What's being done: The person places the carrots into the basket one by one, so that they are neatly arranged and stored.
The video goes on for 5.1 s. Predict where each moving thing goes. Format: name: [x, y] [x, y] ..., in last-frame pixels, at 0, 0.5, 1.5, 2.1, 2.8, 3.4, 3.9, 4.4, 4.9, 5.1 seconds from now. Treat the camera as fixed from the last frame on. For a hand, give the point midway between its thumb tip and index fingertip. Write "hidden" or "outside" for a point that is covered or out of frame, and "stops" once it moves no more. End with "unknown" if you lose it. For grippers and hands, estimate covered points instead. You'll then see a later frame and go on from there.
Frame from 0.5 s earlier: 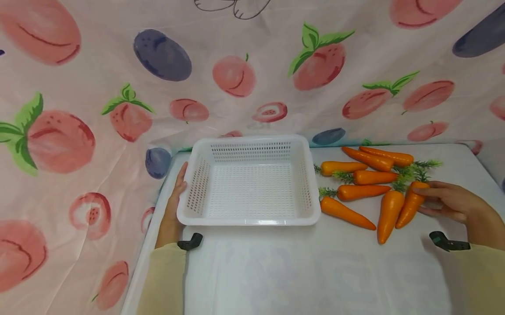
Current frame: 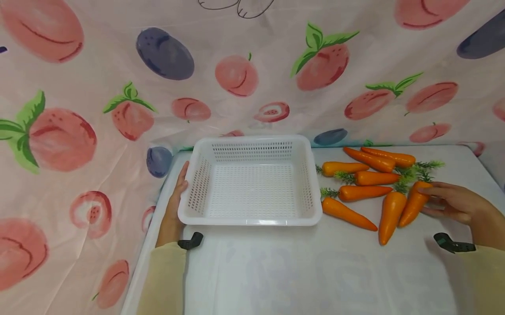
orange toy carrot: [415, 202] [424, 198] [410, 183] [399, 178] [384, 174] [366, 169] [352, 166] [337, 164] [320, 164] [312, 165]
right hand: [417, 184] [428, 183] [414, 165] [406, 158] [385, 155] [366, 149] [352, 146] [339, 141] [319, 141] [310, 142]

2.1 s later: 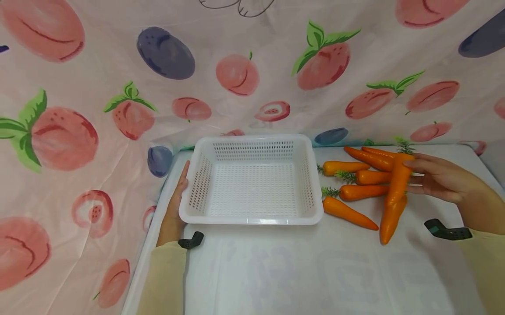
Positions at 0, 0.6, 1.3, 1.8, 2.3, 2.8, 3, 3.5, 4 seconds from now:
orange toy carrot: [400, 178] [385, 173] [367, 168] [353, 165] [338, 164] [321, 163] [313, 164] [294, 165] [279, 167]
right hand: [407, 157] [387, 155] [367, 148] [353, 145] [340, 141] [320, 141] [311, 141] [290, 144] [277, 146]

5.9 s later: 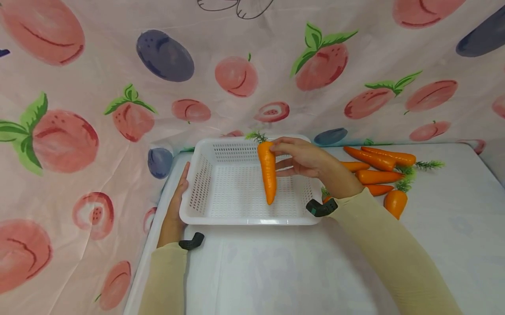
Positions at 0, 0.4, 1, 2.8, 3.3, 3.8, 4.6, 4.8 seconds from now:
orange toy carrot: [268, 170] [244, 178] stops
orange toy carrot: [395, 205] [395, 205] [395, 205] [395, 205] [395, 205] [389, 214] stops
right hand: [270, 147] [271, 148] [291, 146] [386, 167] [393, 181] [391, 189] stops

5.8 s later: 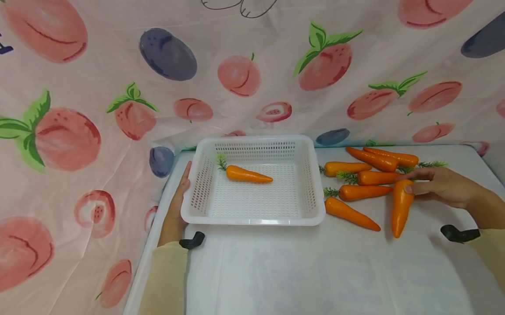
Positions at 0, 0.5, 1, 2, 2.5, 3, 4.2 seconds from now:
orange toy carrot: [401, 207] [399, 198] [385, 194] [352, 185] [334, 178] [320, 174] [297, 166]
right hand: [399, 185] [392, 174] [376, 165] [341, 152] [323, 146] [310, 142] [289, 137]

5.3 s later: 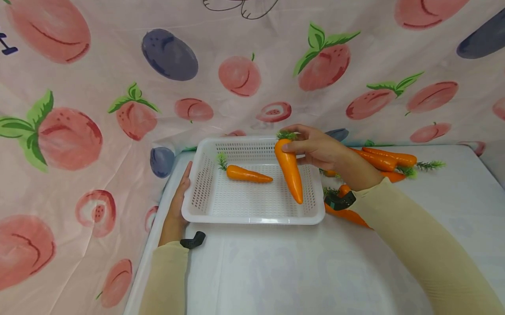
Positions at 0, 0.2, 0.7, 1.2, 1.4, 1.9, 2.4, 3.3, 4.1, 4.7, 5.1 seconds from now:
orange toy carrot: [290, 168] [289, 168] [275, 180] [259, 194] stops
right hand: [283, 139] [282, 140] [281, 138] [284, 137] [287, 138] [301, 142] [322, 152] [341, 181] [338, 199] [334, 203] [332, 203]

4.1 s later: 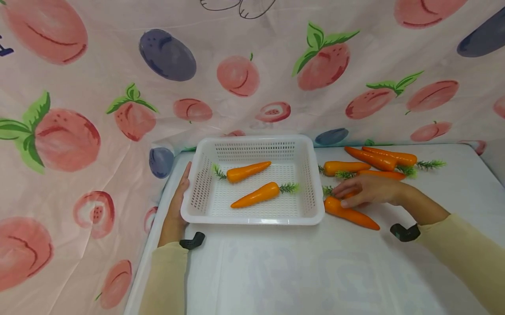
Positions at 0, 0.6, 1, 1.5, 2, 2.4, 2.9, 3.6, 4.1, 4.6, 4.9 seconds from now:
orange toy carrot: [349, 214] [349, 213] [349, 213] [349, 213] [349, 212] [350, 211] [354, 207] [365, 197] [362, 192] [357, 183] [350, 180]
right hand: [338, 199] [334, 203] [331, 203] [332, 204] [331, 201] [333, 199] [339, 195] [351, 183] [350, 176] [346, 166] [340, 161]

